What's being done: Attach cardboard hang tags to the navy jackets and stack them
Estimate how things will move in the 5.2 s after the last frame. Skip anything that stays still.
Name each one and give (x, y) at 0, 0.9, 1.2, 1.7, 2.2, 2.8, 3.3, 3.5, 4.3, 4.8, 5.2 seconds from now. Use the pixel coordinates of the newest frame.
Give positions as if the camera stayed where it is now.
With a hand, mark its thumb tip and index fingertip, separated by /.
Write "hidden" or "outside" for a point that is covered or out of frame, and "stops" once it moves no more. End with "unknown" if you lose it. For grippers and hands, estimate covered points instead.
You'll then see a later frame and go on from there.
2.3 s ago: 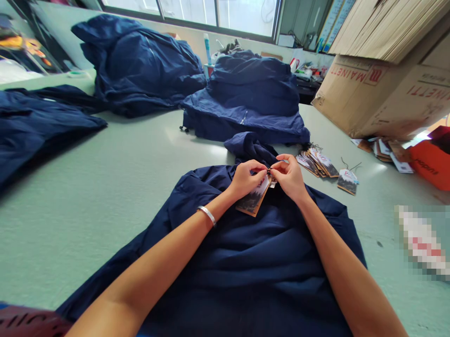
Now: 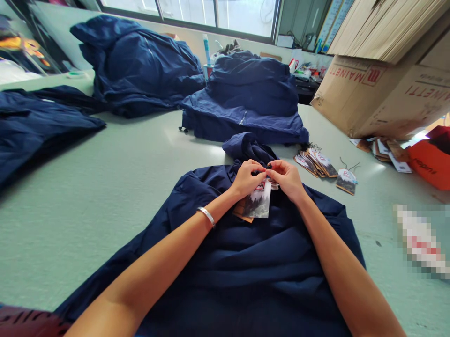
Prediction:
right hand: (265, 172)/(269, 167) (268, 169)/(271, 163) (274, 163)/(273, 163) (278, 161)/(276, 163) (274, 162)/(272, 164) (273, 164)/(275, 165) (274, 163)/(276, 166) (275, 163)/(276, 166) (269, 165)/(269, 168) (272, 164)/(270, 169) (275, 160)/(271, 172)

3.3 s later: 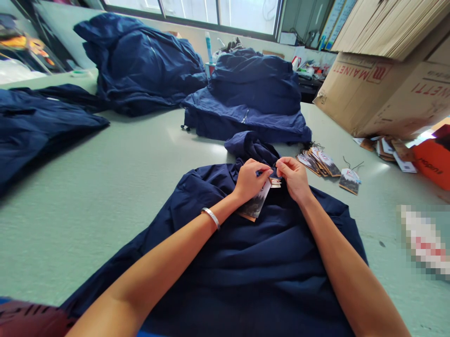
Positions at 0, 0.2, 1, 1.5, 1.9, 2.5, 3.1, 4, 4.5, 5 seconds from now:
right hand: (276, 161)/(278, 165) (277, 162)/(278, 165) (272, 164)/(271, 167) (274, 163)/(272, 167) (277, 158)/(273, 171) (269, 170)/(269, 174) (269, 167)/(273, 177) (269, 168)/(274, 177) (273, 170)/(279, 179) (276, 172)/(282, 181)

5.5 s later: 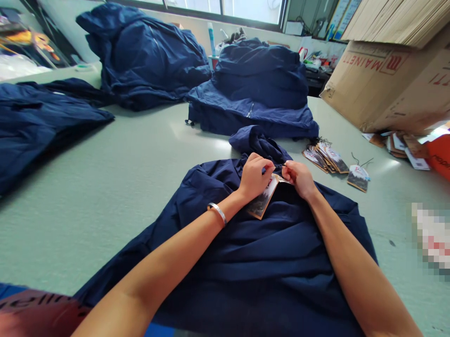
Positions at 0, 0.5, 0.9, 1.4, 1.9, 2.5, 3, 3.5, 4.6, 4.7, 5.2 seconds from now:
left hand: (273, 166)/(274, 171) (277, 167)/(278, 165) (276, 166)/(275, 173) (276, 166)/(274, 175) (276, 167)/(275, 175) (275, 168)/(274, 177) (277, 170)/(276, 177) (274, 161)/(271, 167) (257, 154)/(262, 151) (257, 155)/(262, 151) (233, 160)/(238, 161)
right hand: (284, 161)/(286, 174) (283, 167)/(286, 173) (283, 167)/(286, 174) (282, 164)/(285, 174) (277, 166)/(283, 176) (282, 171)/(288, 179) (287, 161)/(285, 176) (302, 150)/(289, 171) stops

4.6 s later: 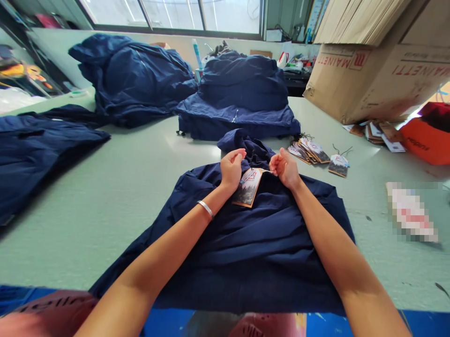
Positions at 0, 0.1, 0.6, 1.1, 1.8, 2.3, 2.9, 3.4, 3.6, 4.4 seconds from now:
navy hooded jacket: (250, 234) (250, 234) (250, 234) (248, 227) (242, 231) (243, 233) (243, 241) (236, 188) (226, 76) (238, 87)
cardboard hang tag with string: (247, 187) (247, 187) (247, 187) (248, 186) (248, 185) (248, 186) (244, 186) (231, 104) hidden hidden
left hand: (240, 153)/(246, 151) (241, 155)/(246, 150) (220, 161)/(225, 162) (204, 167)/(209, 166) (203, 198)/(208, 170) (197, 201)/(200, 183) (180, 196)/(174, 202) (152, 109)/(150, 116) (160, 12)/outside (115, 176)/(130, 167)
right hand: (281, 144)/(273, 163) (281, 144)/(273, 163) (282, 144)/(274, 163) (267, 149)/(270, 165) (288, 209)/(294, 181) (292, 208)/(300, 191) (300, 208)/(299, 211) (288, 120)/(286, 119) outside (223, 156)/(224, 154)

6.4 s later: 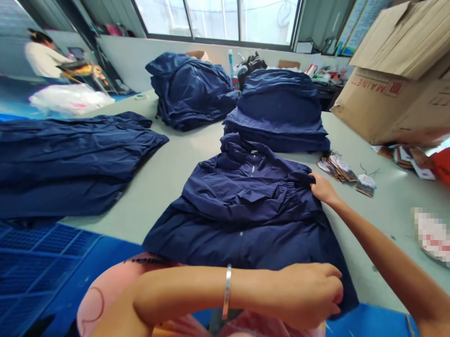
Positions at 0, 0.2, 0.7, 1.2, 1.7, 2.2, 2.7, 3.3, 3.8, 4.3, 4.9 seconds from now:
navy hooded jacket: (253, 211) (287, 217) (298, 212) (293, 204) (293, 209) (288, 214) (288, 212) (291, 215) (290, 218) (291, 217) (288, 213)
right hand: (313, 184)/(308, 176) (345, 198)/(340, 189) (296, 172)/(295, 164) (299, 175)/(296, 162) (300, 171)/(297, 174) (290, 168)/(291, 169) (296, 164)/(292, 166) (296, 184)/(296, 179) (297, 185)/(295, 179) (303, 180)/(302, 174) (372, 178)/(374, 177)

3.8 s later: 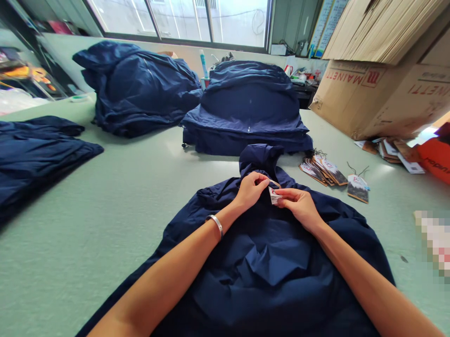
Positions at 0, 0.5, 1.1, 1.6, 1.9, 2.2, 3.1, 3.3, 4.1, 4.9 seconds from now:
navy hooded jacket: (265, 265) (266, 260) (266, 250) stops
cardboard hang tag with string: (358, 188) (358, 188) (358, 188) (362, 181) (365, 176) (369, 169) (292, 251) (292, 252) (288, 232) (285, 233)
left hand: (268, 180)/(268, 183) (267, 175)/(272, 170) (344, 199)/(350, 196) (358, 201)/(355, 200) (358, 204)/(356, 200) (349, 174)/(344, 162) (293, 223)/(295, 222) (293, 225)/(297, 223) (264, 181)/(270, 178) (270, 185)/(271, 187)
right hand: (276, 202)/(274, 193) (284, 194)/(283, 185) (366, 180)/(368, 179) unknown

